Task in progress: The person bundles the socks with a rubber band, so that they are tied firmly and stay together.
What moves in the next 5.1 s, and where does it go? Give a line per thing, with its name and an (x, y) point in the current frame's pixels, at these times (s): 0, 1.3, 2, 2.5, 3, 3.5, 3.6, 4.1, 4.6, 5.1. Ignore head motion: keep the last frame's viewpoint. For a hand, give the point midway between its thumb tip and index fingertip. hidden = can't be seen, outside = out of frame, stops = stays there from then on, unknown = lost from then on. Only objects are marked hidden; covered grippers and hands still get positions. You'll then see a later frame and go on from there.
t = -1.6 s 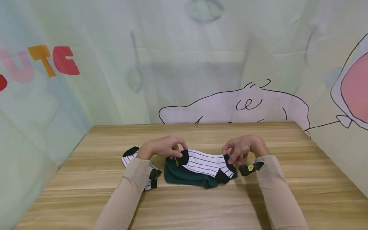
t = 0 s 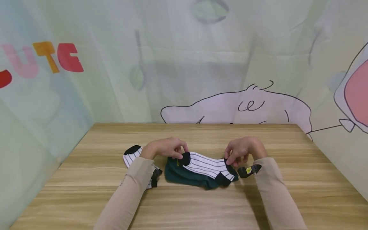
white striped sock with black heel and toe: (206, 165) (206, 159) (205, 159) (204, 160) (204, 163) (203, 162) (197, 165) stops
left hand: (178, 155) (173, 150) (172, 149) (172, 150) (173, 151) (172, 150) (171, 149) (163, 147) (152, 145) (145, 144)
right hand: (221, 162) (214, 155) (217, 156) (215, 158) (215, 158) (209, 153) (208, 151) (199, 150) (192, 149) (182, 150)

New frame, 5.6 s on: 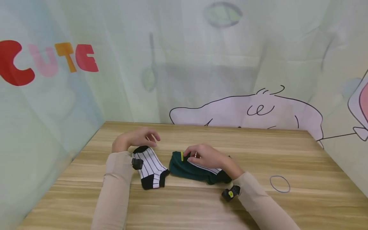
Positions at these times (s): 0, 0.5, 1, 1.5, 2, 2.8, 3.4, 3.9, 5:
white striped sock with black heel and toe: (151, 165) (151, 165) (151, 165) (152, 171) (154, 178) (157, 179) (165, 176) (174, 169) (193, 153)
left hand: (152, 143) (147, 143) (142, 144) (144, 148) (145, 153) (146, 153) (149, 151) (150, 150) (165, 140)
right hand: (180, 157) (172, 164) (166, 169) (165, 174) (167, 183) (172, 185) (183, 177) (189, 164) (208, 147)

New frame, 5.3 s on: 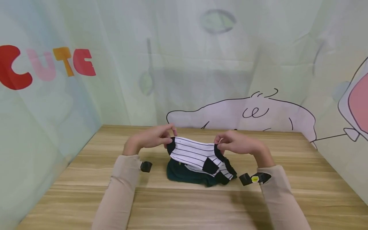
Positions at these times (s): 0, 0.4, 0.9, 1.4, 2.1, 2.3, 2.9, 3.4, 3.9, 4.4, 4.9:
white striped sock with black heel and toe: (194, 152) (200, 152) (203, 154) (205, 157) (207, 160) (207, 160) (207, 162) stops
left hand: (168, 139) (173, 140) (176, 142) (179, 144) (181, 148) (182, 148) (182, 151) (181, 155) stops
right hand: (210, 146) (216, 147) (220, 151) (221, 153) (222, 154) (222, 155) (222, 158) (221, 159) (219, 159) (217, 158) (216, 160)

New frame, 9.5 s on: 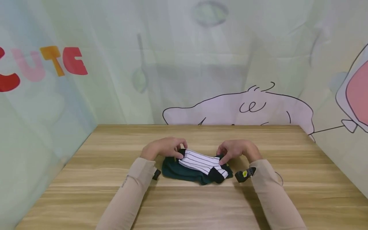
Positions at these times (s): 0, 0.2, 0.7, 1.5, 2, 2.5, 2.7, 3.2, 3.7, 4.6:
white striped sock with black heel and toe: (202, 162) (202, 163) (201, 162) (195, 160) (189, 161) (190, 159) (191, 159) (190, 158) (187, 155) (182, 150)
dark green socks: (189, 175) (189, 175) (189, 175) (186, 175) (182, 176) (183, 174) (183, 174) (183, 175) (180, 171) (176, 166)
left hand: (179, 153) (179, 153) (180, 153) (188, 152) (192, 149) (194, 147) (193, 147) (194, 145) (192, 142) (187, 136)
right hand: (211, 160) (212, 161) (209, 156) (199, 145) (192, 142) (191, 137) (192, 137) (195, 136) (197, 137) (214, 143)

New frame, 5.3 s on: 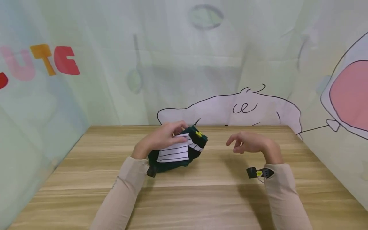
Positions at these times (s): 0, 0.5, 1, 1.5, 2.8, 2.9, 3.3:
white striped sock with black heel and toe: (177, 150) (176, 150) (175, 149) (175, 147) (171, 144) stops
thin blue rubber band: (262, 176) (262, 176) (262, 176) (265, 174) (253, 153) (252, 152) (240, 147)
left hand: (182, 136) (181, 136) (180, 134) (180, 129) (175, 126) stops
right hand: (223, 148) (243, 158) (251, 166) (254, 170) (245, 149) (244, 146) (232, 140)

